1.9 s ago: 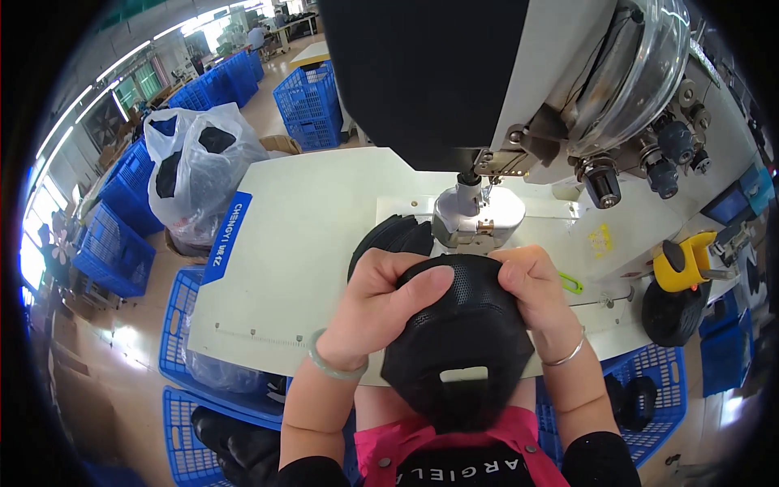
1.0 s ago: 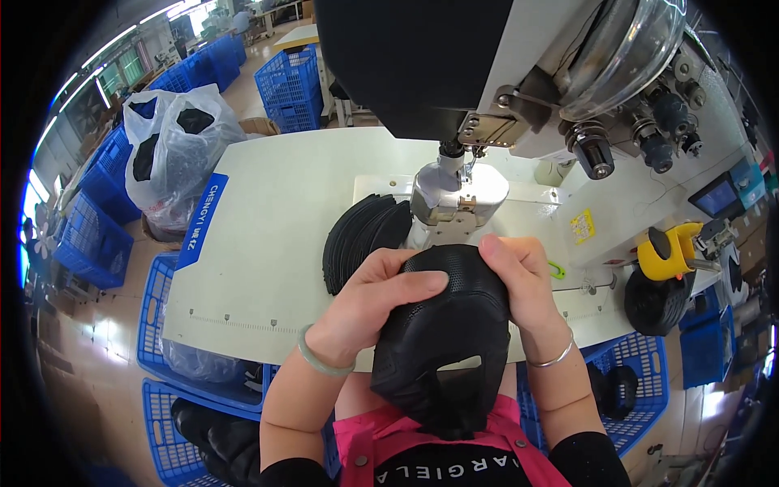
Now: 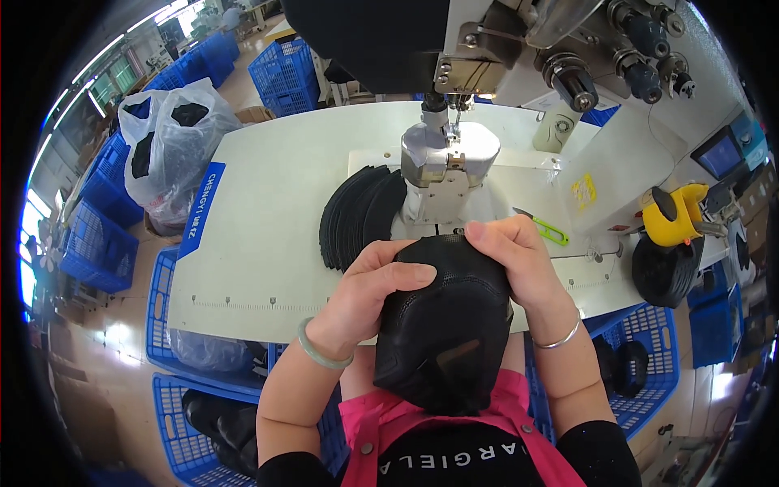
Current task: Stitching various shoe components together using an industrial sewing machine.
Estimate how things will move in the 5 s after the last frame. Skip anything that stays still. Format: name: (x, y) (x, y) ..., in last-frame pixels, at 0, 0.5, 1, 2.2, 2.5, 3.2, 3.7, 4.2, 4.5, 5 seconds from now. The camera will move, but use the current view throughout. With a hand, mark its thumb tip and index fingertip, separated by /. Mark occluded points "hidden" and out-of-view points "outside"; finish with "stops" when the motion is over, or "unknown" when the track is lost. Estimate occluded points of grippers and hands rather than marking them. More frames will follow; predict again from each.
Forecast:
black shoe upper with toe strip: (443, 323) (592, 199) (615, 36) (749, 144) (587, 282) (470, 319) (455, 335) (461, 333) (446, 340) (449, 341)
left hand: (423, 269)/(453, 255) (597, 262)/(633, 36) unknown
right hand: (471, 223)/(453, 259) (658, 77)/(618, 136) unknown

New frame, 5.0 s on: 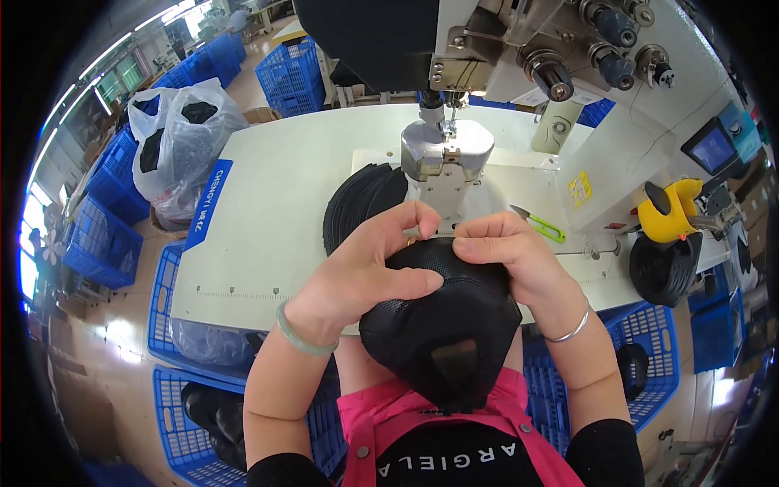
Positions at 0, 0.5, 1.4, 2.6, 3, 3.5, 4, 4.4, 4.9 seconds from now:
black shoe upper with toe strip: (443, 323) (438, 319) (421, 286) hidden hidden hidden hidden hidden hidden
black mesh shoe upper: (663, 270) (663, 270) (663, 270) (649, 279) (651, 293) (485, 313) (465, 213) (472, 209) (472, 207)
curved black textured strip: hidden hidden hidden hidden (362, 233) (350, 215) (341, 194) (392, 207) (394, 203)
left hand: (440, 281)/(429, 240) (427, 265)/(430, 231) (392, 273)/(393, 228) (356, 135)/(363, 130) (381, 192)/(369, 155) (395, 223)/(392, 187) (358, 188)/(356, 144) (409, 218)/(432, 179) (418, 212)/(439, 177)
right hand: (456, 245)/(447, 255) (455, 237)/(446, 247) (461, 231)/(443, 219) (670, 279)/(686, 268) (685, 279)/(689, 276) (530, 325)/(512, 283) (504, 232)/(494, 215) (487, 217)/(463, 178) (485, 217)/(466, 183)

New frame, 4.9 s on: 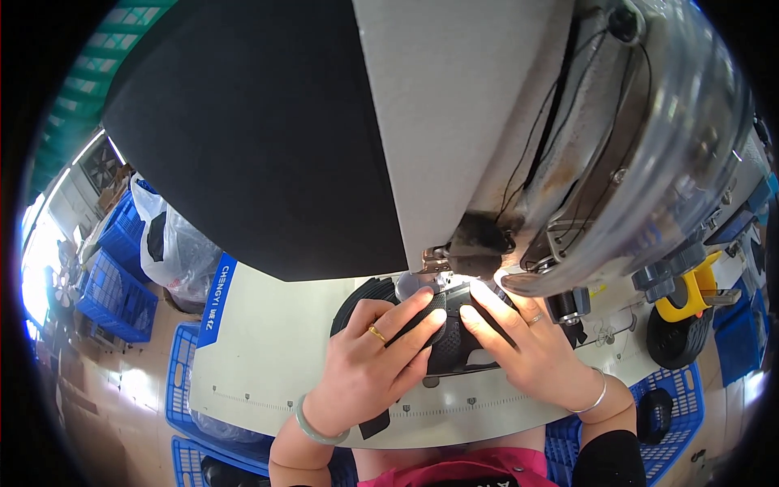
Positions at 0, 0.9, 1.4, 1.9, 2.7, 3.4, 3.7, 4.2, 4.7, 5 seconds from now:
black mesh shoe upper: (477, 331) (482, 333) (477, 332) (476, 335) (484, 327) (489, 322) (490, 324) (491, 326) (488, 318) (493, 314)
curved black textured strip: (392, 356) (397, 351) (400, 355) (390, 369) (396, 359) (390, 361) (371, 329) (391, 356) (415, 366) (450, 366)
left hand: (420, 350)/(438, 319) (424, 337)/(442, 307) (422, 336)/(439, 304) (406, 328)/(425, 300) (408, 340)/(434, 310) (378, 333)/(428, 295) (394, 322)/(425, 289) (388, 337)/(429, 297) (392, 331)/(427, 298) (420, 335)/(436, 301)
right hand: (491, 341)/(468, 314) (502, 337)/(491, 318) (500, 330)/(479, 304) (494, 331)/(474, 310) (493, 322)/(479, 306) (468, 345)/(457, 311) (469, 343)/(456, 312) (471, 343)/(456, 311) (481, 325)/(467, 304) (489, 322)/(497, 304)

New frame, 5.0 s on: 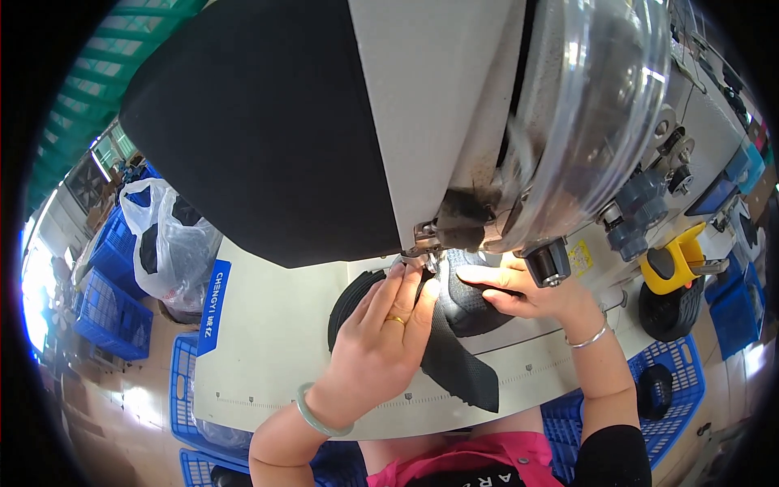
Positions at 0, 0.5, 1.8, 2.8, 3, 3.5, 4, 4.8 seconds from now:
curved black textured strip: (446, 347) (452, 344) (468, 326) (468, 320) (464, 319) (434, 280) (465, 316) (449, 273)
left hand: (414, 321)/(427, 286) (407, 319)/(422, 286) (420, 317)/(436, 291) (419, 320)/(432, 293) (416, 317)/(432, 288) (413, 302)/(415, 278) (418, 322)/(431, 294) (422, 290)/(419, 274)
right hand: (480, 306)/(487, 287) (471, 318)/(449, 315) (467, 326)/(460, 303) (469, 317)/(465, 298) (468, 317)/(469, 300) (470, 318)/(449, 300) (480, 318)/(457, 277) (472, 329)/(446, 298)

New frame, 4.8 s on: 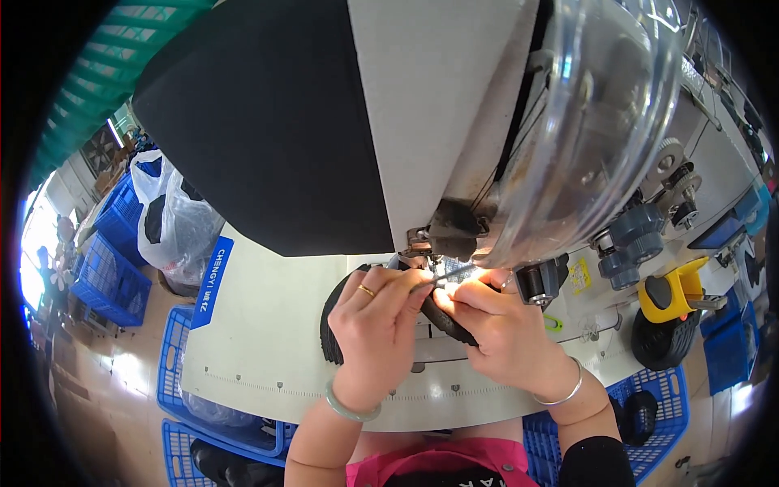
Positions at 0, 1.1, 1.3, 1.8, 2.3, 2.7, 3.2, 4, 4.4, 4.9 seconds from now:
black mesh shoe upper: (477, 296) (472, 283) (472, 280) (472, 292) (473, 293) (476, 286) (476, 302) (475, 282) stops
curved black textured strip: (448, 276) (442, 294) (450, 282) (453, 316) (449, 316) (450, 284) (450, 318) (445, 307) (447, 318) (445, 308)
left hand: (420, 290)/(418, 274) (411, 302)/(419, 282) (416, 295)/(421, 280) (412, 328)/(428, 293) (410, 318)/(425, 287) (418, 297)/(422, 283) (410, 326)/(429, 300) (413, 305)/(422, 287) (408, 326)/(426, 298) (408, 315)/(424, 285)
right hand: (464, 334)/(443, 301) (456, 326)/(439, 299) (456, 325)/(438, 295) (477, 330)/(460, 306) (465, 329)/(450, 306) (443, 336)/(436, 308) (470, 339)/(455, 315) (447, 335)/(439, 310) (465, 343)/(453, 319) (461, 336)/(446, 305)

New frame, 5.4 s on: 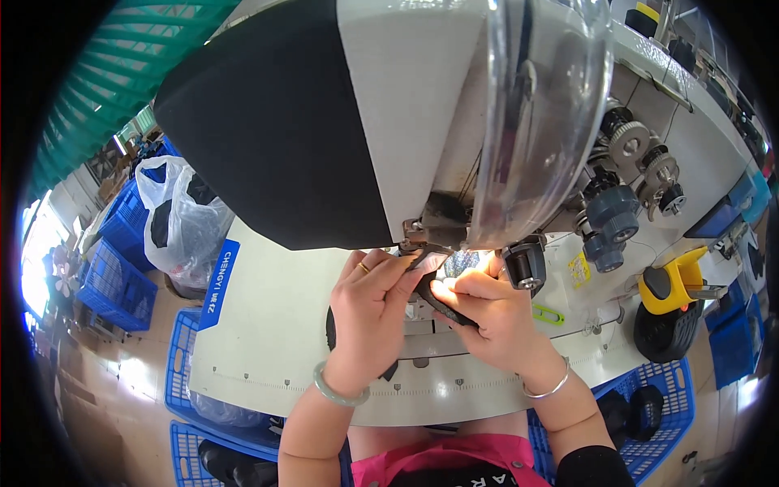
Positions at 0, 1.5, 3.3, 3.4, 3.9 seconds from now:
curved black textured strip: (424, 256) (446, 300) (433, 276) (437, 294) (440, 297)
left hand: (412, 278)/(415, 263) (413, 307)/(428, 281) (408, 290)/(419, 272) (410, 301)/(423, 281) (414, 311)/(429, 282)
right hand: (445, 319)/(436, 290) (462, 326)/(452, 309) (447, 322)/(436, 295) (448, 327)/(442, 305) (449, 333)/(452, 305)

